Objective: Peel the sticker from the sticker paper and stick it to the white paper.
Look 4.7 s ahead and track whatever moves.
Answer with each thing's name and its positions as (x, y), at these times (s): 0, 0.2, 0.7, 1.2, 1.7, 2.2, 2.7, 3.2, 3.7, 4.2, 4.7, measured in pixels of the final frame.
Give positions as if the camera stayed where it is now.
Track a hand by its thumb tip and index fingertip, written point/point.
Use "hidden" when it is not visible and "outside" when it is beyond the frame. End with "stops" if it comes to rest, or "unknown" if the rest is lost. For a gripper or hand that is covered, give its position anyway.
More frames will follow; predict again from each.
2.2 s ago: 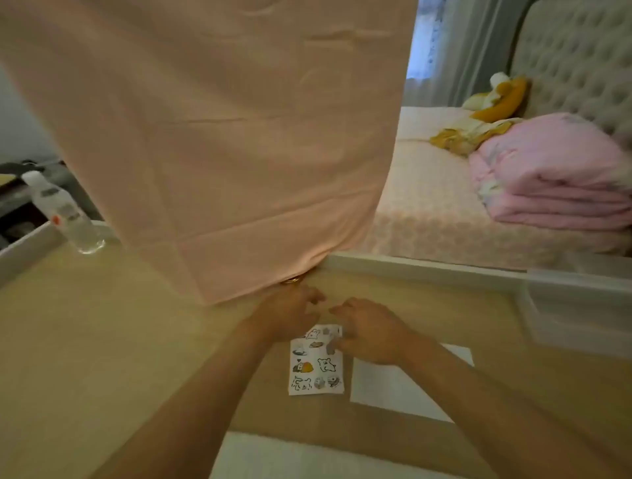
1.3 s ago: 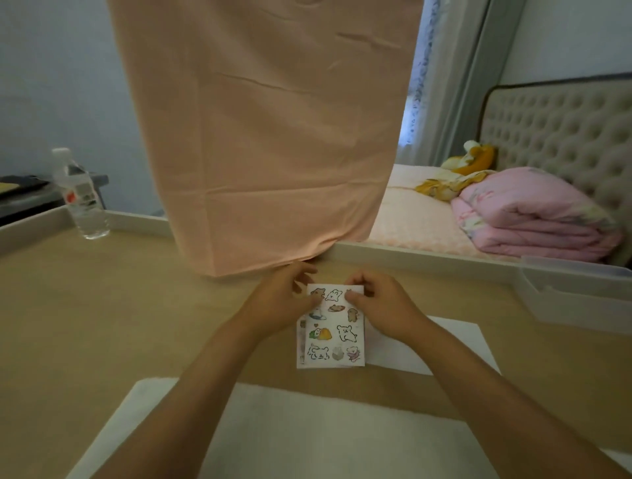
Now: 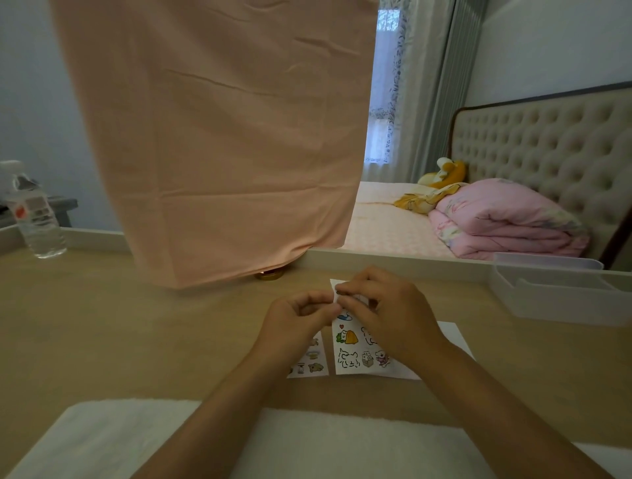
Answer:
sticker sheet with large cartoon animals: (357, 332) (357, 328) (347, 329) (345, 328) (346, 325) (339, 328) (342, 276) (331, 295) (321, 283) (326, 278) (331, 285)
left hand: (338, 307)/(340, 302) (336, 303)/(341, 300) (332, 306)/(342, 300) (333, 308)/(339, 293) (331, 294)/(339, 290) (333, 298)/(344, 295) (323, 283)/(332, 284) (325, 285)/(333, 288) (326, 287)/(335, 290) (325, 284)/(335, 285) (327, 290)/(335, 294)
right hand: (342, 293)/(335, 285) (340, 294)/(337, 279) (361, 278)/(351, 286) (341, 287)/(335, 280) (338, 284)/(330, 275) (344, 281)/(341, 285) (341, 288)/(329, 276) (337, 286)/(327, 282) (340, 282)/(331, 282) (334, 286)/(330, 280) (339, 282)/(331, 278)

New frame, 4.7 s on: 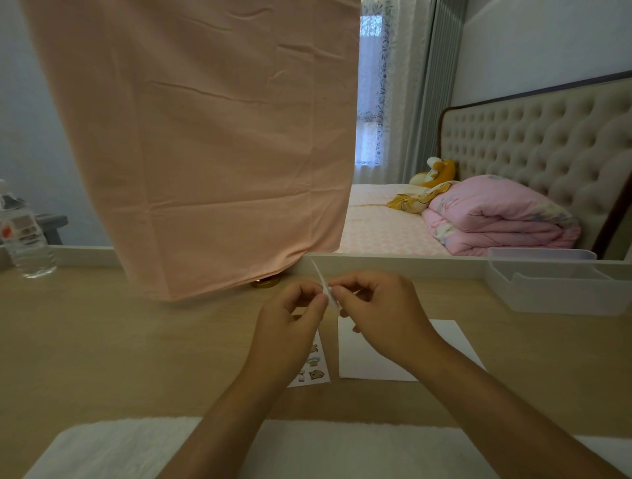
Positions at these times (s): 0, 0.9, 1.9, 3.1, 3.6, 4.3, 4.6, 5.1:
sticker sheet with large cartoon animals: (327, 289) (322, 278) (339, 290) (328, 319) (333, 328) (315, 334) (304, 338) (304, 338)
small cartoon animal sticker: hidden hidden (338, 287) (338, 270) (343, 273) (353, 274) (344, 285) (325, 303)
left hand: (324, 295)/(332, 298) (322, 291)/(328, 279) (323, 290)/(330, 279) (312, 280)/(317, 266) (313, 291)/(321, 271) (289, 300)/(299, 283) (311, 286)/(319, 302) (319, 303)/(327, 319)
right hand: (336, 286)/(327, 283) (334, 282)/(330, 280) (340, 277)/(333, 288) (339, 276)/(339, 284) (344, 277)/(341, 290) (355, 277)/(351, 288) (348, 284)/(348, 289) (330, 314)/(330, 295)

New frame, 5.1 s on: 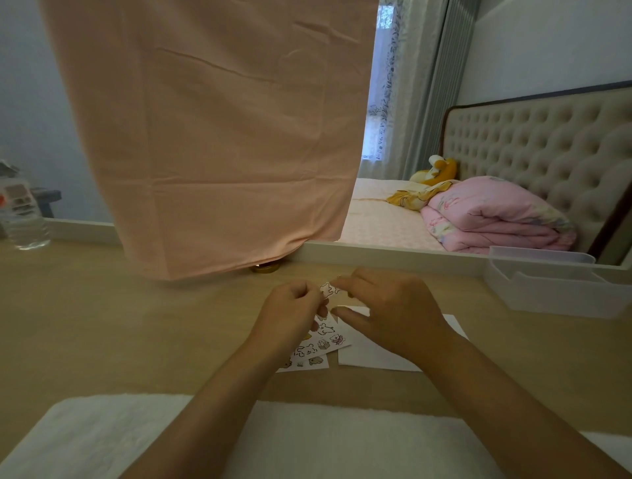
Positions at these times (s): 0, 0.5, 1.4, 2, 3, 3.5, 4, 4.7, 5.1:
sticker sheet with large cartoon animals: (314, 334) (314, 334) (314, 334) (314, 334) (314, 334) (314, 334) (314, 334) (315, 323) (296, 323)
small cartoon animal sticker: (329, 289) (342, 290) (348, 312) (353, 313) (360, 312) stops
left hand: (322, 289)/(330, 305) (324, 294)/(338, 309) (354, 327)/(341, 304) (353, 326)/(358, 309) (354, 321)/(351, 297) (359, 331)/(357, 299) (365, 336)/(361, 302) (324, 346)/(298, 300) (316, 341)/(299, 296)
right hand: (334, 301)/(334, 282) (354, 285)/(355, 293) (357, 303)/(366, 318) (359, 304)/(376, 304) (361, 332)/(357, 301) (363, 327)/(362, 298) (378, 316)/(374, 310) (326, 307)/(325, 294) (314, 311)/(310, 298)

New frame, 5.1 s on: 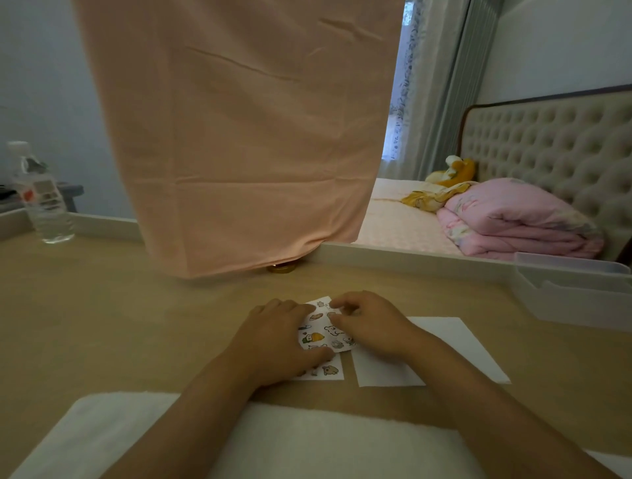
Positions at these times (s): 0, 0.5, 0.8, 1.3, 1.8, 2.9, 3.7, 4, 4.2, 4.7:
sticker sheet with large cartoon animals: (318, 329) (319, 337) (314, 337) (322, 328) (335, 325) (323, 301) (318, 302) (322, 302) (320, 296) (318, 295)
left hand: (334, 345)/(317, 299) (332, 350)/(319, 291) (333, 353)/(312, 297) (337, 338)/(320, 283) (309, 301)/(322, 293) (314, 281)/(320, 275) (306, 273)/(319, 280) (308, 274)/(319, 274) (308, 276)/(319, 278) (300, 271)/(314, 277)
right hand: (332, 314)/(328, 301) (342, 312)/(334, 286) (318, 331)/(319, 307) (333, 305)/(333, 264) (337, 279)/(333, 275) (321, 275)/(316, 269) (315, 276)/(311, 270) (321, 273)/(314, 271) (325, 268)/(319, 265) (313, 278)/(311, 268)

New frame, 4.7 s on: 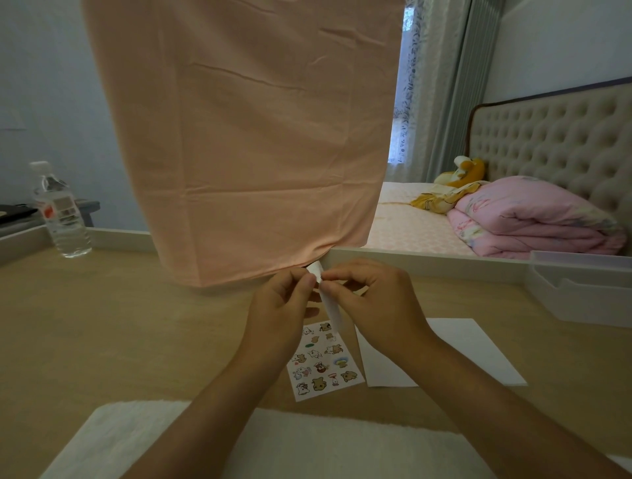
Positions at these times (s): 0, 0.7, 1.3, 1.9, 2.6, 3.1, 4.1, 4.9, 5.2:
sticker sheet with large cartoon animals: (328, 298) (329, 293) (325, 297) (333, 304) (335, 305) (334, 313) (328, 315) (322, 288) (318, 285)
left hand: (309, 275)/(324, 281) (311, 276)/(325, 282) (312, 278)/(323, 282) (327, 284)/(325, 283) (323, 286)/(326, 282) (315, 281)/(325, 272) (308, 276)/(320, 269) (338, 294)/(329, 269) (336, 285)/(322, 273)
right hand: (323, 282)/(320, 272) (323, 281)/(321, 272) (328, 279)/(318, 274) (326, 281)/(320, 274) (331, 277)/(326, 278) (334, 274)/(331, 286) (337, 279)/(331, 281) (332, 287)/(321, 288) (344, 276)/(338, 283)

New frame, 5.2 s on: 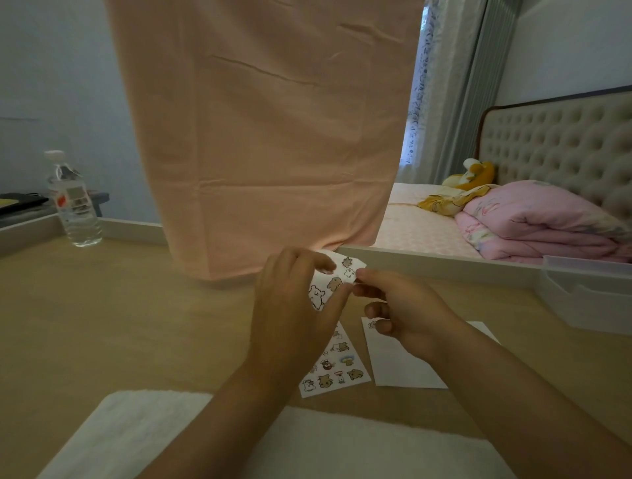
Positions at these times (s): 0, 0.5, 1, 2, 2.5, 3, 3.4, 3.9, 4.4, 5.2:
sticker sheet with large cartoon animals: (329, 281) (305, 260) (310, 247) (301, 241) (300, 264) (300, 258) (299, 246) (292, 265) (300, 259) (306, 247)
left hand: (348, 283)/(334, 270) (329, 276)/(337, 279) (323, 273)/(338, 280) (323, 275)/(335, 278) (331, 280)/(332, 274) (332, 274)/(329, 271) (321, 267)/(332, 274) (331, 278)/(341, 279) stops
right hand: (356, 274)/(349, 280) (339, 280)/(332, 285) (341, 279)/(338, 270) (342, 271)/(336, 271) (338, 284)/(332, 277) (343, 274)/(337, 279) (340, 279)/(334, 272) stops

